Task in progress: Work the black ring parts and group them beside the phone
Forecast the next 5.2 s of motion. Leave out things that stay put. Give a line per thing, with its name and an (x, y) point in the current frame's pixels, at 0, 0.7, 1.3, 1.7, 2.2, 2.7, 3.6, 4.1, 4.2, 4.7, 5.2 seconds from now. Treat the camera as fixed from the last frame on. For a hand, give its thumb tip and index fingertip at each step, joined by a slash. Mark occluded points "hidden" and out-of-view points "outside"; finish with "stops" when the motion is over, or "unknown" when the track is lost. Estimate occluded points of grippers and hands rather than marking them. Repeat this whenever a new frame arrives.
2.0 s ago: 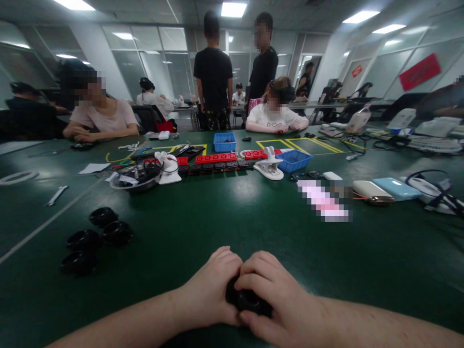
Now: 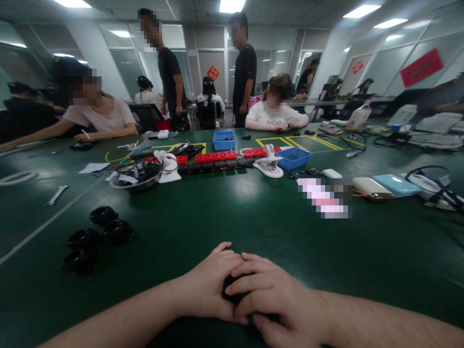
black threaded ring body: (231, 288) (235, 286) (231, 291) (239, 294) (234, 287) (232, 290) (229, 288) (229, 292) (231, 296) (232, 285) (228, 285)
black ring nut: (252, 303) (256, 296) (253, 304) (256, 293) (255, 298) (258, 310) (253, 305) (251, 308) (251, 306) (249, 293) (249, 301)
left hand: (245, 320)/(255, 279) (248, 314)/(243, 284) (244, 322)/(250, 291) (261, 339)/(252, 275) (246, 311)/(241, 286) (251, 332)/(252, 283) (243, 313)/(243, 287) (239, 332)/(260, 270) (242, 332)/(260, 269) (245, 316)/(241, 280) (238, 312)/(252, 281)
right hand: (261, 319)/(240, 328) (251, 307)/(240, 294) (264, 319)/(243, 325) (245, 318)/(236, 280) (253, 308)/(237, 296) (260, 326)/(233, 314) (257, 317)/(232, 314) (253, 329)/(225, 299) (250, 329)/(228, 289) (241, 318)/(232, 285) (261, 315)/(236, 312)

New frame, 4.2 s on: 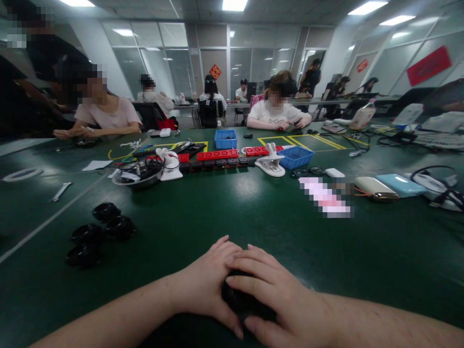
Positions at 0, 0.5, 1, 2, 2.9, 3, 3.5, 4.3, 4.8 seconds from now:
black threaded ring body: (231, 292) (233, 282) (229, 281) (232, 281) (238, 294) (237, 294) (230, 281) (234, 288) (231, 282)
black ring nut: (252, 302) (249, 289) (250, 297) (256, 300) (254, 297) (253, 296) (252, 300) (253, 298) (251, 304)
left hand: (242, 328)/(261, 266) (245, 313)/(242, 277) (238, 309)/(252, 278) (245, 308)/(253, 278) (258, 332)/(245, 280) (257, 325)/(246, 283) (255, 309)/(241, 290) (252, 316)/(247, 285) (244, 310)/(243, 289)
right hand: (250, 325)/(229, 285) (241, 314)/(233, 282) (261, 311)/(236, 308) (262, 312)/(242, 309) (245, 324)/(232, 288) (244, 319)/(232, 287) (262, 307)/(241, 315) (253, 310)/(238, 306) (266, 318)/(246, 330)

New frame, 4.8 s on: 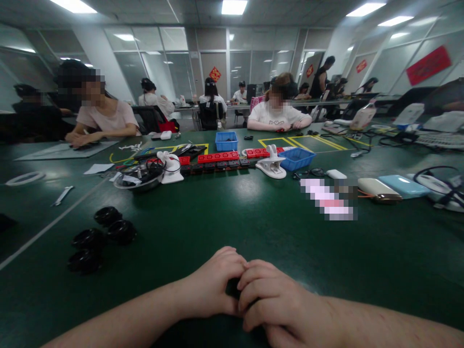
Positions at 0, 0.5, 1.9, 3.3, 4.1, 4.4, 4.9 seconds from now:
black threaded ring body: (233, 288) (241, 296) (241, 296) (238, 295) (231, 294) (242, 300) (237, 288)
black ring nut: (254, 311) (256, 300) (256, 301) (258, 305) (258, 312) (259, 305) (259, 302)
left hand: (247, 317)/(246, 295) (260, 322)/(253, 282) (256, 320)/(249, 285) (253, 326)/(252, 291) (243, 330)/(258, 286) (260, 334)/(260, 279) (248, 314)/(248, 288)
right hand: (270, 327)/(250, 339) (246, 315)/(240, 294) (244, 329)/(238, 293) (252, 317)/(242, 304) (264, 335)/(238, 311) (249, 341)/(237, 292) (257, 313)/(243, 304)

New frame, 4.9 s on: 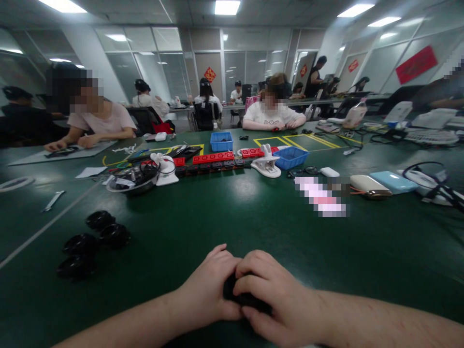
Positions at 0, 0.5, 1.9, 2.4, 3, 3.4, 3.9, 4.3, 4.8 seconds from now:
black threaded ring body: (231, 288) (225, 288) (234, 301) (236, 294) (226, 287) (231, 300) (233, 291) (229, 286) (227, 287)
black ring nut: (252, 301) (248, 308) (255, 312) (252, 301) (247, 304) (252, 312) (252, 302) (251, 301) (251, 305)
left hand: (243, 313)/(242, 287) (242, 316)/(246, 289) (249, 340)/(262, 269) (254, 311)/(242, 289) (243, 313)/(241, 297) outside/(255, 278) (247, 317)/(241, 286) (248, 315)/(240, 290) (242, 314)/(244, 293)
right hand: (249, 311)/(236, 303) (262, 327)/(238, 331) (255, 329)/(236, 315) (242, 312)/(236, 298) (260, 324)/(235, 331) (254, 325)/(234, 312) (248, 315)/(234, 302) (258, 314)/(237, 318) (261, 326)/(238, 327)

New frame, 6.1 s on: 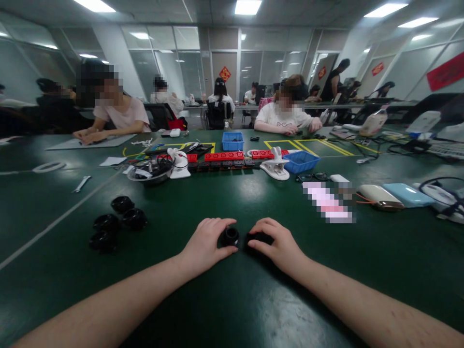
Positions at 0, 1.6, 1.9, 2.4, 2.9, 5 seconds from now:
black threaded ring body: (229, 236) hidden hidden (143, 206) stops
black ring nut: (257, 240) (252, 246) (252, 247) (247, 246) (238, 240) (138, 196)
right hand: (249, 242)/(250, 235) (249, 254)/(245, 241) (249, 254)/(244, 238) (261, 225)/(254, 219) (258, 226)/(251, 226) (255, 233)/(249, 247)

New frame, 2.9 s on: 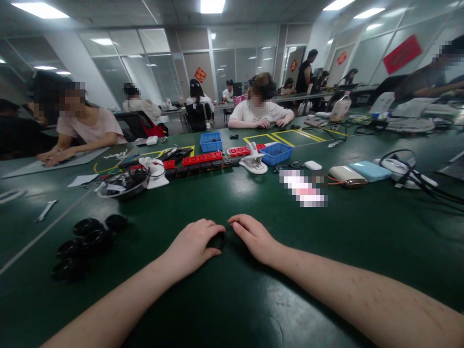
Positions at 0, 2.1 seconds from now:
black ring nut: (217, 241) (107, 214)
left hand: (217, 250)/(225, 232) (112, 218)/(117, 205)
right hand: (232, 224)/(227, 224) (229, 231)/(226, 246)

